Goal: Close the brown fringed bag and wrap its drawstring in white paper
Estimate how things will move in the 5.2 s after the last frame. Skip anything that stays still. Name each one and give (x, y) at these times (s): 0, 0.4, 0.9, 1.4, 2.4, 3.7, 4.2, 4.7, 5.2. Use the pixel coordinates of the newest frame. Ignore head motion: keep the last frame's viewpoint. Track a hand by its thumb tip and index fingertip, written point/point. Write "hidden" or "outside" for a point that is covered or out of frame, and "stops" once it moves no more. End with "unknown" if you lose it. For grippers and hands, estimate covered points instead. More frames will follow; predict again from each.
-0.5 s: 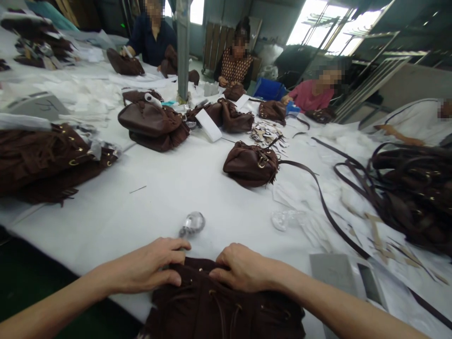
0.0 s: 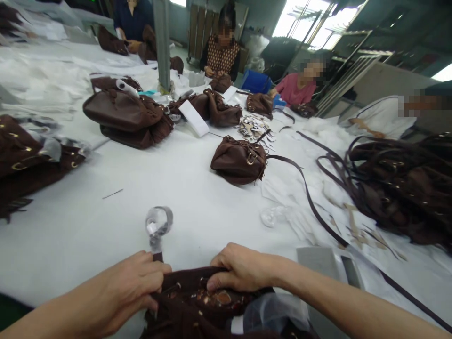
brown fringed bag: (219, 313) (217, 308) (216, 309) (211, 314) (214, 317) (212, 307) (212, 298) (216, 317) outside
right hand: (211, 289)/(217, 286) (244, 289)/(246, 292) (259, 290)/(247, 289) (270, 248)/(263, 250) (247, 253)/(245, 264) (228, 318)/(234, 312) unknown

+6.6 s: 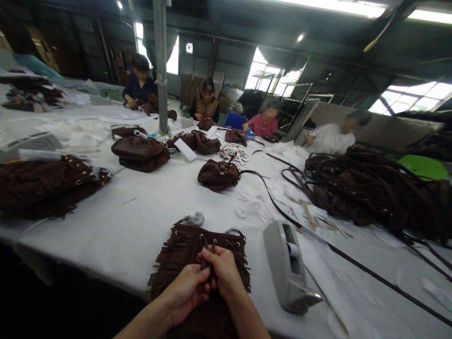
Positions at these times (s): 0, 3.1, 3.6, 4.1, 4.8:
white wrapping paper: hidden (270, 229) (229, 273) (209, 264) (210, 265)
left hand: (216, 267)/(212, 275) (216, 266)/(215, 270) (214, 262)/(217, 273) (215, 266)/(210, 290) (204, 252)/(202, 264)
right hand: (203, 247)/(203, 251) (279, 229)/(275, 223) (220, 282)/(222, 274) (209, 264)/(208, 266) (207, 263)/(208, 255)

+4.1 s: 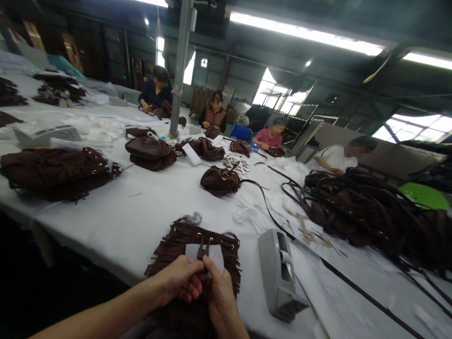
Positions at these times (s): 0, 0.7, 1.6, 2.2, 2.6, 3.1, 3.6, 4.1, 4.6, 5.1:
white wrapping paper: (205, 258) (206, 259) (203, 253) (197, 255) (196, 257) (195, 255) (194, 255) (195, 259) (195, 257) (195, 263)
left hand: (210, 259)/(204, 281) (202, 244)/(199, 257) (206, 252)/(204, 257) (203, 250)/(203, 253) (202, 251)/(200, 255) (202, 251)/(201, 252) (195, 251)/(196, 248) (193, 263)/(200, 252) (192, 256)/(196, 244) (203, 254)/(201, 263)
right hand: (205, 257)/(204, 260) (203, 256)/(204, 251) (207, 266)/(204, 257) (201, 270)/(195, 265) (199, 244)/(201, 253) (199, 246)/(198, 249) (199, 247)/(203, 252) (198, 245)/(203, 251) (199, 240)/(203, 254) (199, 241)/(200, 259)

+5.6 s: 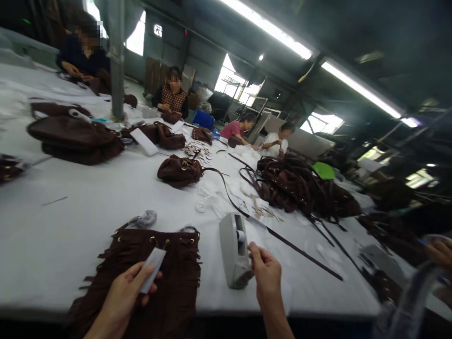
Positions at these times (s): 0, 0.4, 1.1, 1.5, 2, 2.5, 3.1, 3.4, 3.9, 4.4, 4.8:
brown fringed bag: (145, 284) (145, 277) (149, 277) (149, 283) (146, 279) (146, 274) (147, 274) (145, 274) (144, 276) (142, 281) (140, 291)
piece of clear tape: hidden (252, 252) (250, 289) (241, 292) (159, 260) (157, 257) (159, 254) hidden hidden hidden hidden
left hand: (159, 262)/(159, 265) (160, 266)/(157, 266) (158, 268)/(156, 267) (160, 263)/(159, 265) (159, 258)/(161, 259) (154, 257)/(159, 262) (149, 256)/(155, 260) (157, 253)/(160, 263) (155, 254)/(161, 260) (151, 265)/(156, 264) (151, 273)/(154, 271)
right hand: (247, 245)/(242, 246) (253, 256)/(250, 265) (252, 284)/(249, 294) (238, 289)/(237, 297) (160, 256)/(161, 267) (158, 251)/(164, 261) (161, 254)/(156, 255) (163, 253)/(154, 245) (172, 252)/(169, 250) (156, 248)/(155, 257) (189, 249)/(188, 253)

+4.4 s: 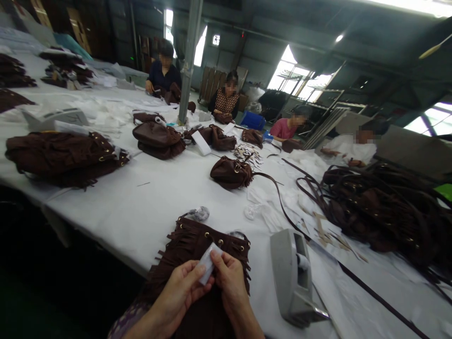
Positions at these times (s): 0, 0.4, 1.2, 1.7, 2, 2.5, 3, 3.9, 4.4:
brown fringed bag: (200, 278) (193, 284) (192, 276) (190, 277) (199, 283) (200, 277) (199, 276) (203, 272) (199, 272)
piece of clear tape: hidden hidden (327, 301) (320, 337) (278, 316) (205, 279) (205, 272) (211, 268) hidden
left hand: (209, 265)/(211, 265) (208, 273)/(207, 271) (208, 280)/(202, 272) (207, 279)/(201, 271) (210, 271)/(208, 268) (207, 271)/(208, 266) (207, 271)/(208, 267) (205, 259)/(201, 264) (210, 268)/(194, 267)
right hand: (213, 250)/(209, 257) (246, 262)/(242, 266) (333, 310)/(328, 317) (322, 335)/outside unknown

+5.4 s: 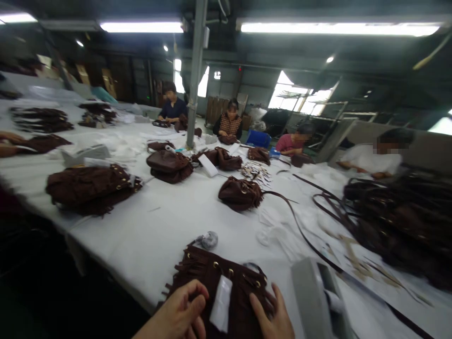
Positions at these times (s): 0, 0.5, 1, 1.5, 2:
brown fringed bag: (215, 299) (195, 251) (203, 310) (201, 315) (209, 310)

